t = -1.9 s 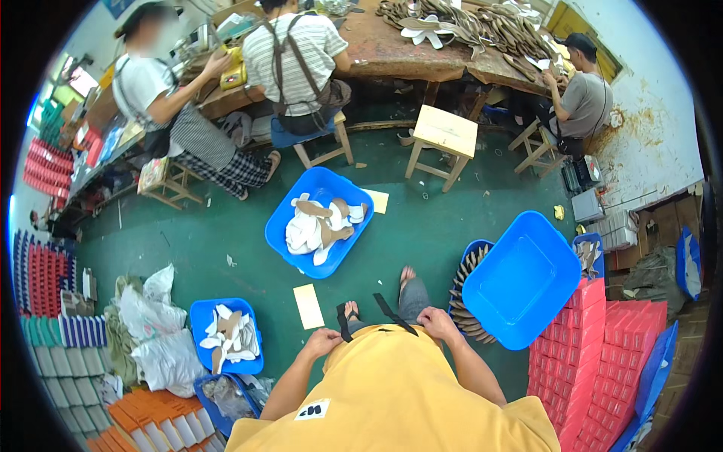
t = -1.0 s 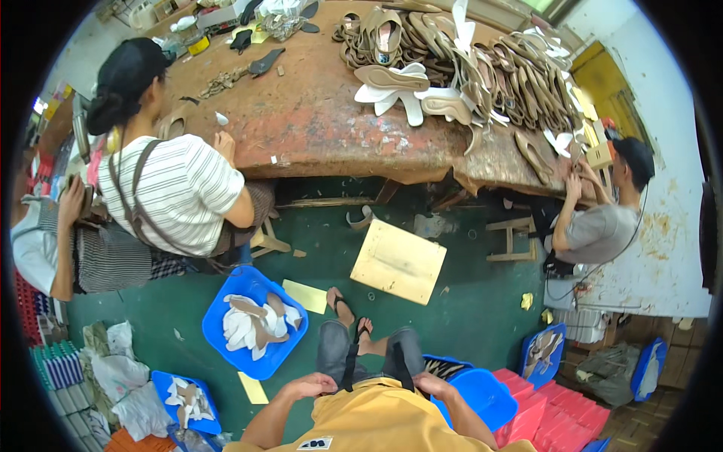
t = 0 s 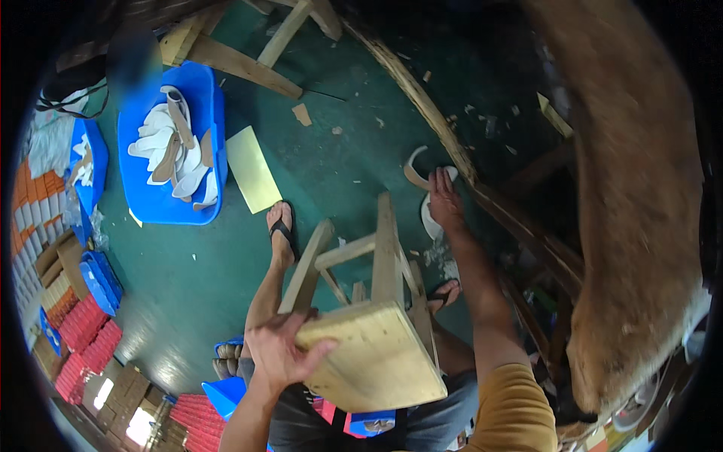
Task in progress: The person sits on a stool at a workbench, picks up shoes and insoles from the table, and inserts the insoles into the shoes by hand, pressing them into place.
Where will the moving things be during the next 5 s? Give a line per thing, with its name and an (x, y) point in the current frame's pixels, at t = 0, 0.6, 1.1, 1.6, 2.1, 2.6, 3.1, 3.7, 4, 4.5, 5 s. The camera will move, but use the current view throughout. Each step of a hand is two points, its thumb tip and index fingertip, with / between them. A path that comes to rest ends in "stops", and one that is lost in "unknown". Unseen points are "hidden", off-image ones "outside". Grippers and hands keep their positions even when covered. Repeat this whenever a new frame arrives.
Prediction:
light wooden stool: (367, 339) (366, 332) (383, 258) (383, 258) (383, 258) (383, 258) (383, 258) hidden hidden hidden hidden
pair of tan and white insoles: (430, 194) (482, 265) hidden hidden hidden hidden hidden hidden hidden hidden hidden
left hand: (338, 342)/(310, 315) (320, 318)/(303, 292) (430, 336)/(443, 293) (295, 320)/(261, 297) (271, 389)/(254, 382) (316, 394)/(303, 383) (371, 325)/(384, 313) (422, 301)/(419, 292) (452, 243)/(442, 232) (616, 397)/(626, 360) unknown
right hand: (431, 191)/(435, 174) (459, 312)/(471, 298) unknown

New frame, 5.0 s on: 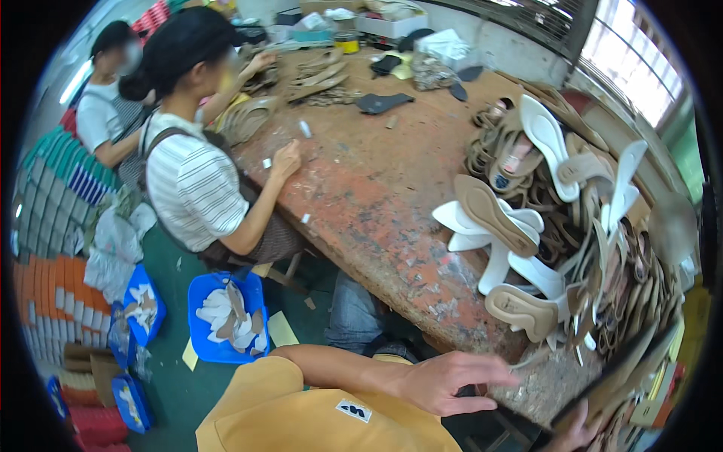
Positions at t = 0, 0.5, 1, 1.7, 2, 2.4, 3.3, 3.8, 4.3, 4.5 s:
nested stack of beige shoes: (616, 382) (364, 152) (386, 156) stops
large bunch of tan and white insoles: (542, 277) (542, 277) (539, 272) (652, 244) (689, 197) (616, 106) (594, 187) stops
tan insole with white underside: hidden hidden hidden hidden hidden (513, 202) (477, 255) (449, 284) (440, 281) (441, 276)
tan insole with white underside: hidden hidden hidden hidden hidden hidden (519, 225) (481, 242) (475, 242) (467, 242)
left hand: (487, 409)/(517, 375) (355, 150)/(358, 139) (498, 268)/(533, 251) (634, 220)/(652, 186) unknown
right hand: (590, 404)/(608, 398) (551, 356)/(576, 344) (526, 319)/(574, 299) (658, 267)/(662, 248) unknown

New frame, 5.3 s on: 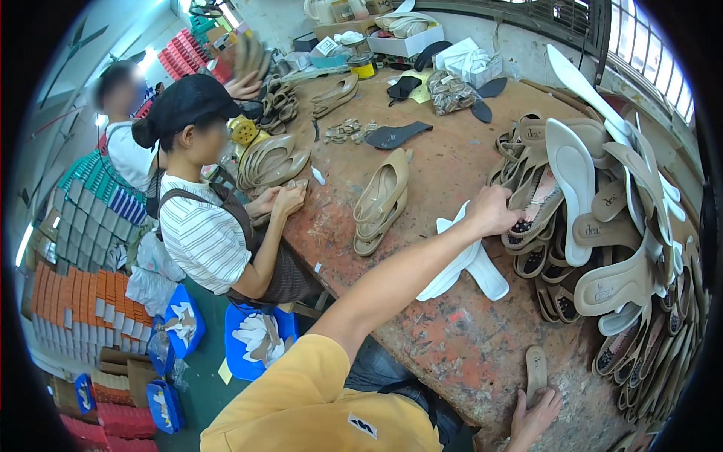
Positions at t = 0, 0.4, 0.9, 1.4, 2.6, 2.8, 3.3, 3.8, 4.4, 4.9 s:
tan insole with white underside: (535, 379) (551, 392) (469, 382) (442, 362) (463, 377) (461, 373) (476, 385) (457, 383) (434, 379) (387, 265)
tan insole with white underside: (447, 269) (447, 269) (447, 269) (447, 269) (447, 269) (447, 269) (447, 269) (447, 269) (437, 269) (466, 330)
beige slingback shoe: (535, 206) (444, 299) (449, 372) (448, 368) (471, 381) (474, 383) (469, 380) (504, 380) (446, 380) (390, 260)
left hand: (526, 213)/(506, 209) (402, 285)/(411, 275) (420, 333)/(425, 326) (418, 353)/(425, 337) (425, 383)/(448, 375) (423, 384)/(467, 373) (428, 389)/(471, 386) (482, 392)/(518, 354) (424, 361)/(434, 356) (361, 280)/(365, 259)
right hand: (522, 391)/(551, 384) (540, 398)/(556, 395) (473, 399)/(479, 385) (452, 377)/(449, 360) (460, 395)/(474, 383) (448, 392)/(456, 378) (469, 406)/(514, 370) (488, 420)/(496, 399) (466, 264)/(449, 250) (513, 338)/(510, 319)

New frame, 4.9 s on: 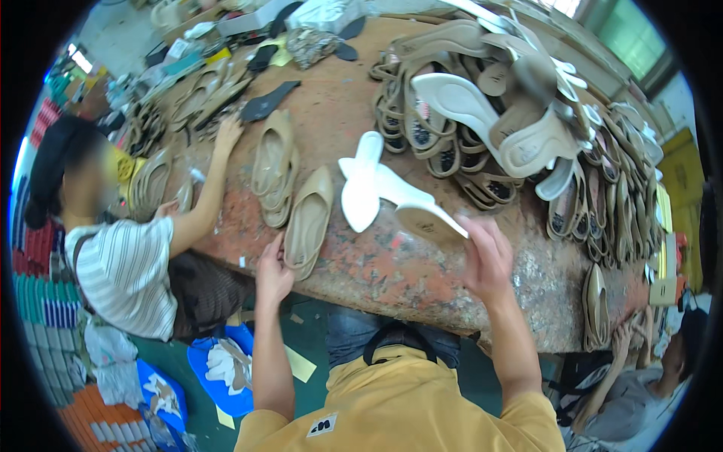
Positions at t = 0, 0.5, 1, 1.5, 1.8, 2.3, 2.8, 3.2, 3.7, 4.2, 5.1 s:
tan insole with white underside: (435, 224) (487, 297) (483, 287) (411, 295) (409, 297) (423, 299) (436, 295) (447, 299) (415, 289) (372, 254) (288, 185)
tan insole with white underside: (363, 183) (363, 183) (363, 183) (363, 183) (363, 183) (363, 183) (363, 183) (363, 183) (363, 183) (363, 183) (445, 199)
tan insole with white underside: (395, 190) (395, 190) (395, 190) (395, 190) (395, 190) (395, 190) (395, 190) (395, 190) (395, 190) (395, 190) (419, 217)
beige slingback shoe: (427, 122) (404, 101) (432, 301) (426, 299) (425, 299) (428, 299) (445, 295) (442, 299) (439, 292) (522, 304) (289, 173)
left hand: (291, 256)/(285, 234) (381, 110)/(377, 108) (394, 278)/(398, 272) (376, 298)/(378, 284) (386, 300)/(378, 288) (387, 295)/(382, 283) (408, 328)/(427, 303) (419, 335)/(454, 302) (435, 324)/(469, 302) (506, 308)/(544, 278) (313, 217)/(291, 198)
right hand: (468, 236)/(457, 218) (481, 314)/(500, 300) (491, 309)/(499, 294) (426, 304)/(418, 291) (422, 307)/(415, 293) (447, 308)/(449, 278) (435, 317)/(436, 300) (464, 320)/(478, 271) (463, 318)/(484, 263) (483, 325)/(483, 298) (459, 189)/(454, 176)

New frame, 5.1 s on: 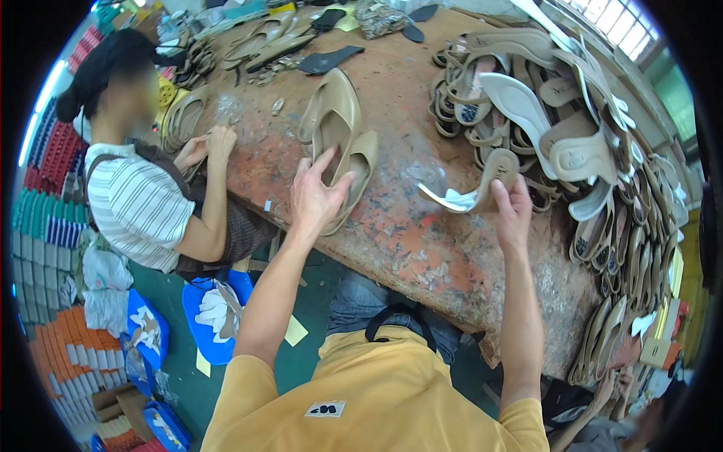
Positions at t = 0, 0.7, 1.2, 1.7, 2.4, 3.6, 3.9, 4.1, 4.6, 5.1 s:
tan insole with white underside: (331, 141) (351, 179) stops
tan insole with white underside: (486, 186) (530, 313) (523, 290) (537, 299) (432, 283) (467, 296) (459, 291) (433, 281) (484, 303) hidden
tan insole with white underside: (454, 200) (445, 212) stops
beige slingback shoe: (334, 130) (361, 175) stops
beige slingback shoe: (486, 138) (486, 138) (479, 134) (460, 287) (453, 290) (464, 292) (474, 293) (457, 294) (482, 301) (540, 317)
left hand: (350, 177)/(331, 153) (436, 168)/(432, 166) (469, 149)/(468, 155) (414, 253)/(418, 250) (405, 280)/(406, 266) (427, 302)/(461, 292) (422, 315)/(465, 288) (445, 325)/(491, 312) (437, 315)/(480, 307) (513, 326)/(557, 312)
right hand: (497, 184)/(495, 171) (520, 325)/(520, 309) (514, 300)/(531, 276) (537, 305)/(558, 295) (443, 296)/(438, 280) (474, 315)/(485, 301) (447, 322)/(458, 295) (472, 324)/(499, 283) (475, 321)/(502, 283) (492, 336)/(496, 313)

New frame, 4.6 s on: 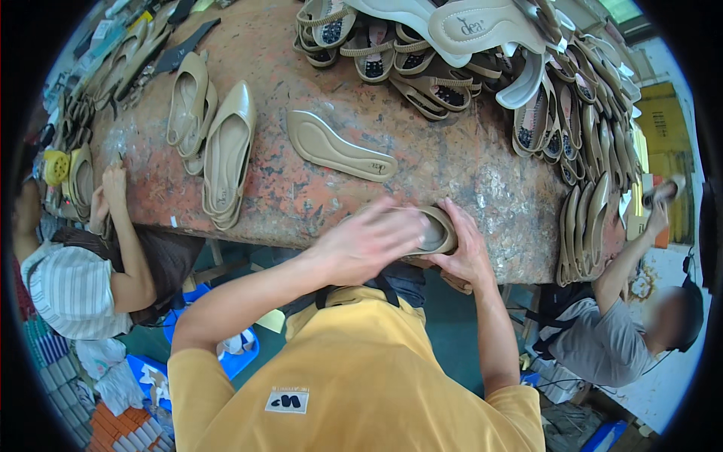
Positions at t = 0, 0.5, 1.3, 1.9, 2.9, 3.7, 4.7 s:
tan insole with white underside: (427, 233) hidden hidden (214, 144) stops
tan insole with white underside: (338, 149) (338, 149) (475, 163) (465, 214) (364, 219) (350, 224) (398, 219)
beige slingback shoe: (424, 232) (497, 234) (257, 123) (216, 136) stops
beige slingback shoe: (332, 23) (332, 23) (332, 23) (332, 12) (368, 220) (377, 218) (396, 216)
left hand: (380, 262)/(422, 240) (462, 260)/(513, 232) (266, 196)/(245, 156) (351, 53)/(311, 33) (317, 232)/(306, 208) (332, 219)/(325, 215) (362, 249)/(394, 218)
right hand: (427, 253)/(442, 202) (452, 265)/(448, 237) (485, 199)/(480, 151) (466, 224)/(478, 214) (392, 232)/(382, 218) (372, 230)/(359, 214) (415, 238)/(418, 222)

